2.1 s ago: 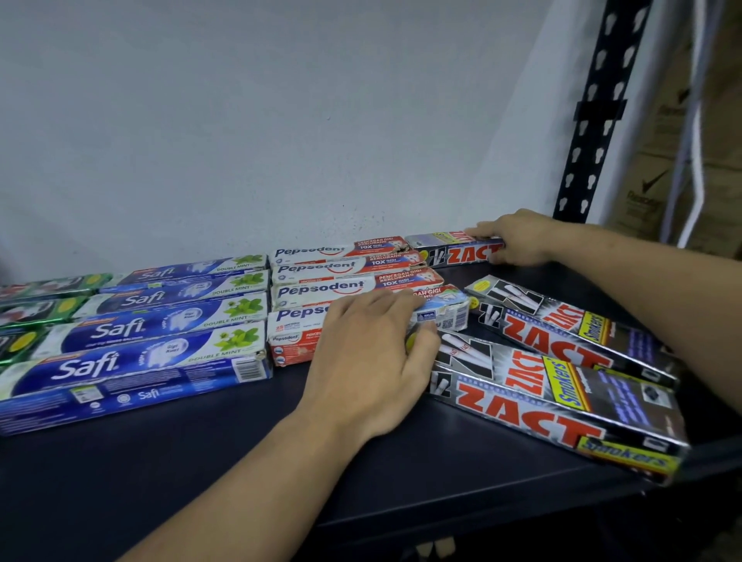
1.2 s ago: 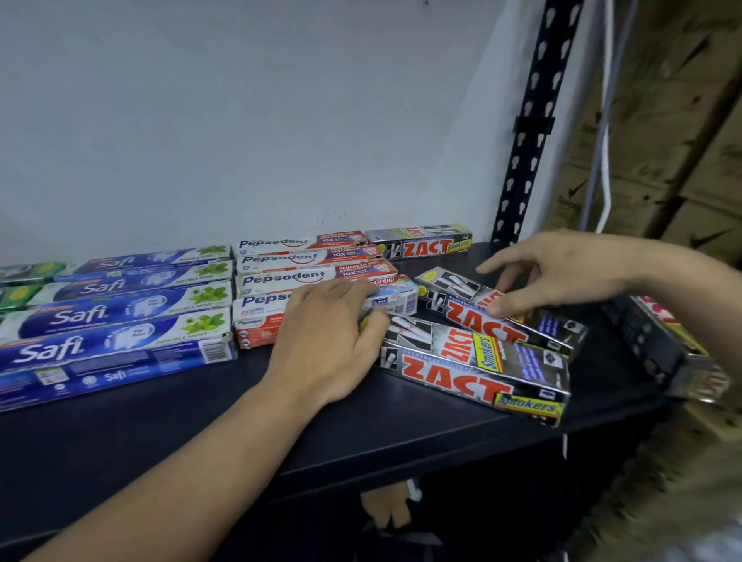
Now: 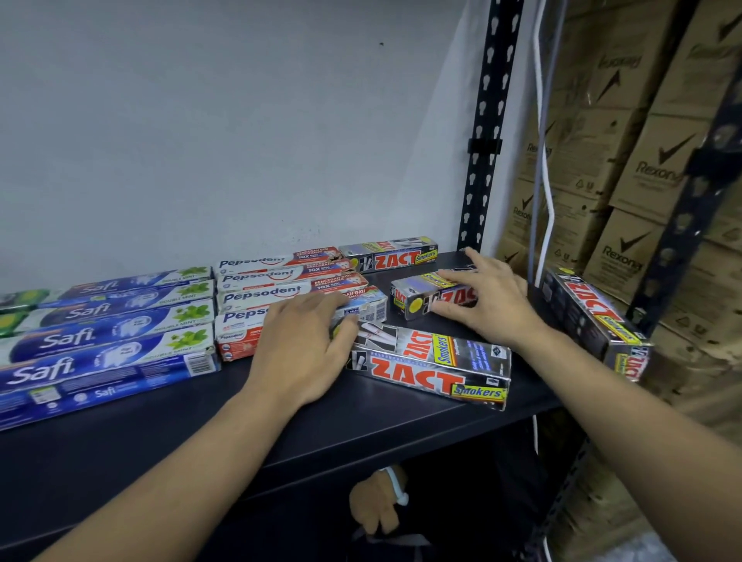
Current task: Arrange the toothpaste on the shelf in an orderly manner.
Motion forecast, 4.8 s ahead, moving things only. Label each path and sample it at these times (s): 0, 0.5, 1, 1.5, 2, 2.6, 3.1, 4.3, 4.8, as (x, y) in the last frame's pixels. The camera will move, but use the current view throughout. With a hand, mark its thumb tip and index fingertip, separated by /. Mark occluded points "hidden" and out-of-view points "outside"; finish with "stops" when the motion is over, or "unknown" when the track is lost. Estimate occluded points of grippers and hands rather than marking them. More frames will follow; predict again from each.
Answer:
black ZACT Smokers toothpaste box: (441, 290) (421, 274) (401, 268) (398, 267) (397, 266) (404, 262) stops
black ZACT Smokers toothpaste box: (429, 363) (429, 363) (429, 363) (429, 363) (429, 363) (429, 363) (447, 365) (463, 314) (453, 307)
left hand: (352, 313)/(349, 301) (356, 312)/(352, 301) (359, 312)/(354, 299) (357, 313)/(354, 300) (357, 314)/(354, 299) (360, 315)/(351, 303) (353, 318)/(343, 311) (346, 320)/(338, 315) (349, 315)/(341, 323)
right hand: (431, 305)/(438, 270) (428, 286)/(441, 254) (409, 279)/(422, 250) (406, 276)/(418, 248) (404, 275)/(415, 246) (439, 275)/(437, 274) (470, 391)/(466, 339) (423, 342)/(438, 312) (443, 320)/(454, 283)

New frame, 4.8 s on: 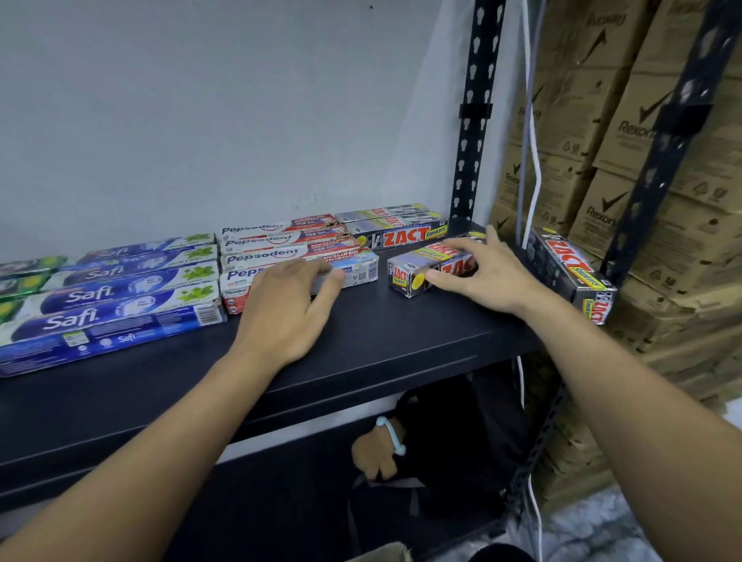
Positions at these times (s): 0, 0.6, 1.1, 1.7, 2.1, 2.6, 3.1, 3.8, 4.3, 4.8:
black ZACT Smokers toothpaste box: (438, 263) (419, 243) (411, 242) (410, 241) stops
black ZACT Smokers toothpaste box: (570, 273) (570, 273) (570, 273) (570, 273) (570, 273) (570, 273) (570, 273) (507, 271) (474, 276) (444, 264)
left hand: (339, 268)/(334, 279) (337, 285)/(312, 254) (338, 286)/(313, 257) (338, 286)/(315, 258) (338, 286)/(314, 258) (355, 298)/(329, 257) (372, 325)/(387, 305) (372, 324)/(382, 304) (367, 319)/(377, 303) (311, 286)/(309, 260)
right hand: (429, 275)/(441, 243) (412, 255)/(432, 225) (409, 252)/(422, 223) (407, 251)/(419, 222) (408, 252)/(419, 223) (419, 271)/(434, 225) (487, 310)/(486, 291) (510, 321)/(502, 263) (484, 305)/(483, 264) (421, 290)/(449, 238)

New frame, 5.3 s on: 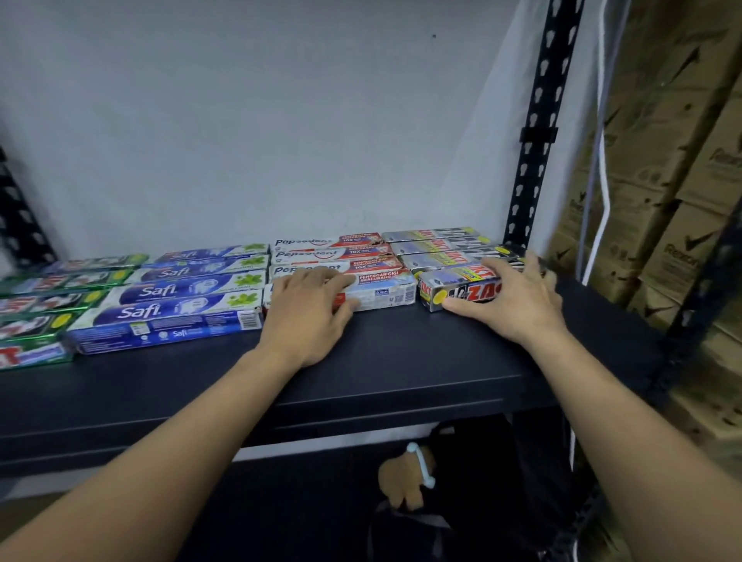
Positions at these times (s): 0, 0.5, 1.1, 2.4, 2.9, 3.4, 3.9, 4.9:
left hand: (355, 296)/(352, 274) (355, 302)/(353, 284) (340, 268)/(337, 267) (333, 276)/(339, 267) (331, 277)/(338, 268) (334, 255)/(330, 249) (331, 257)/(330, 251) (328, 244)/(322, 237)
right hand: (445, 300)/(484, 258) (448, 294)/(485, 259) (457, 266)/(472, 250) (452, 266)/(460, 254) stops

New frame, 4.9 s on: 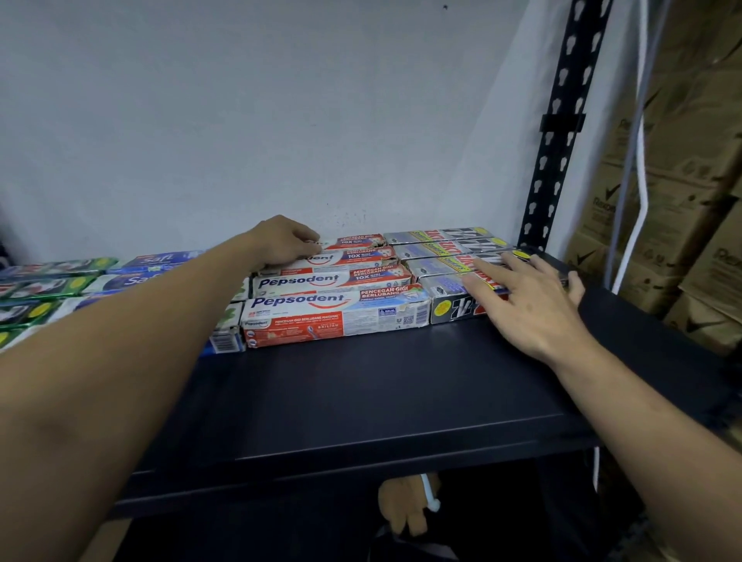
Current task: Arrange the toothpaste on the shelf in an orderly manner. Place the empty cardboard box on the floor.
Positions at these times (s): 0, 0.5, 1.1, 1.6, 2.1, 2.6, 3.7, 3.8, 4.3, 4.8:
left hand: (323, 247)/(317, 239) (234, 262)/(233, 248) (147, 341)/(148, 310) (144, 340)/(145, 310) (109, 472)/(116, 388) outside outside outside outside outside
right hand: (467, 275)/(473, 259) (421, 304)/(431, 280) (268, 333)/(278, 289) (272, 338)/(280, 296) (189, 483)/(203, 397) outside outside outside outside unknown

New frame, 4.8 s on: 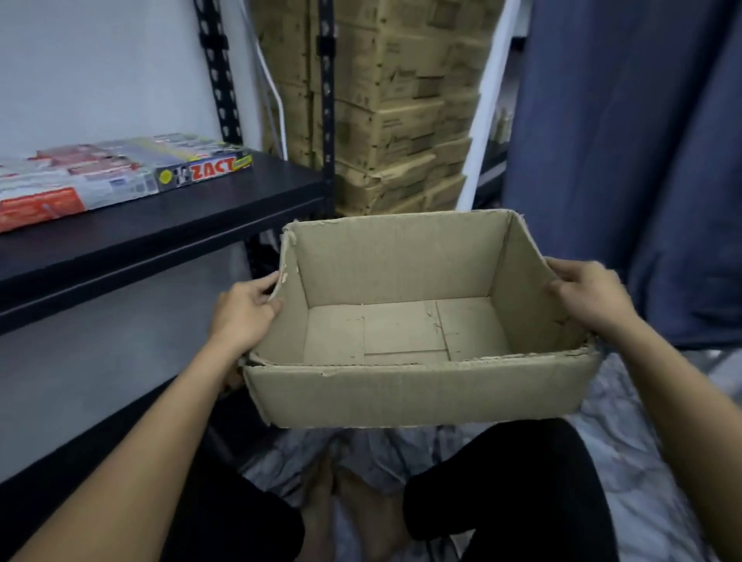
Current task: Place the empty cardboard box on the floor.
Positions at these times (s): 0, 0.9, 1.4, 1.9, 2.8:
empty open cardboard box: (415, 322) (505, 321) (475, 361) (473, 361) (433, 331)
left hand: (280, 297)/(281, 270) (416, 299)/(418, 283) (403, 355)/(412, 342) (402, 362)/(400, 350) (375, 351)/(352, 336)
right hand: (554, 284)/(534, 258) (604, 362)/(606, 342) (559, 426)/(564, 409) (552, 436)/(565, 415) (490, 385)/(503, 369)

